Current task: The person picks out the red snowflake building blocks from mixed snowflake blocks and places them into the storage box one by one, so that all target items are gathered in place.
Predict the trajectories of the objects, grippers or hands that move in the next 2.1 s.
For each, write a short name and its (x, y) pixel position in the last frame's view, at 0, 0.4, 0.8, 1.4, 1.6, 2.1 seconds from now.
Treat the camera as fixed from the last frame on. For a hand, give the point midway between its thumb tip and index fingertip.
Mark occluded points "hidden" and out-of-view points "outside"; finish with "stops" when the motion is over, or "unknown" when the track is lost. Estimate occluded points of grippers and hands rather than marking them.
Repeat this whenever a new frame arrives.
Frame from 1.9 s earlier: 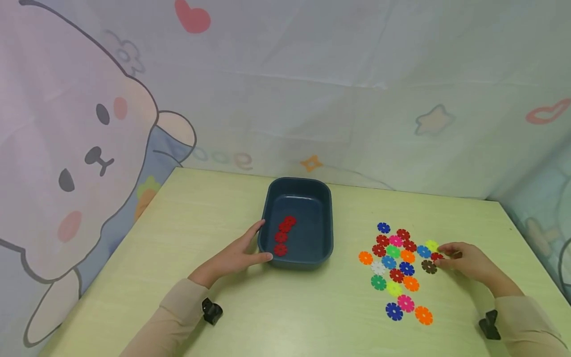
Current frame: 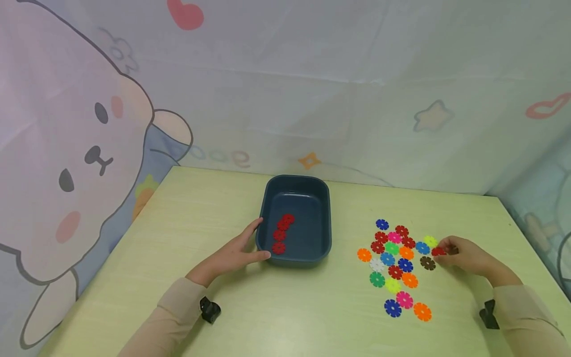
red snowflake block: (439, 251) (440, 251) (440, 253) (436, 241) (423, 232) (379, 217)
right hand: (424, 251) (424, 250) (426, 250) (419, 240) (407, 231) (372, 218)

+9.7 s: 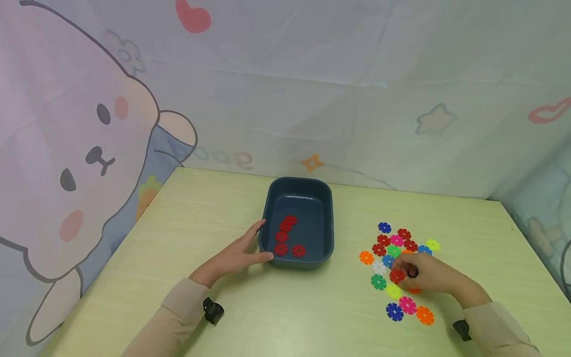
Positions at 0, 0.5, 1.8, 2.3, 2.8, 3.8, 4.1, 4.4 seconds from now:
red snowflake block: hidden (398, 276) (366, 233) (331, 218) (309, 221) (300, 235) (301, 238) (300, 240)

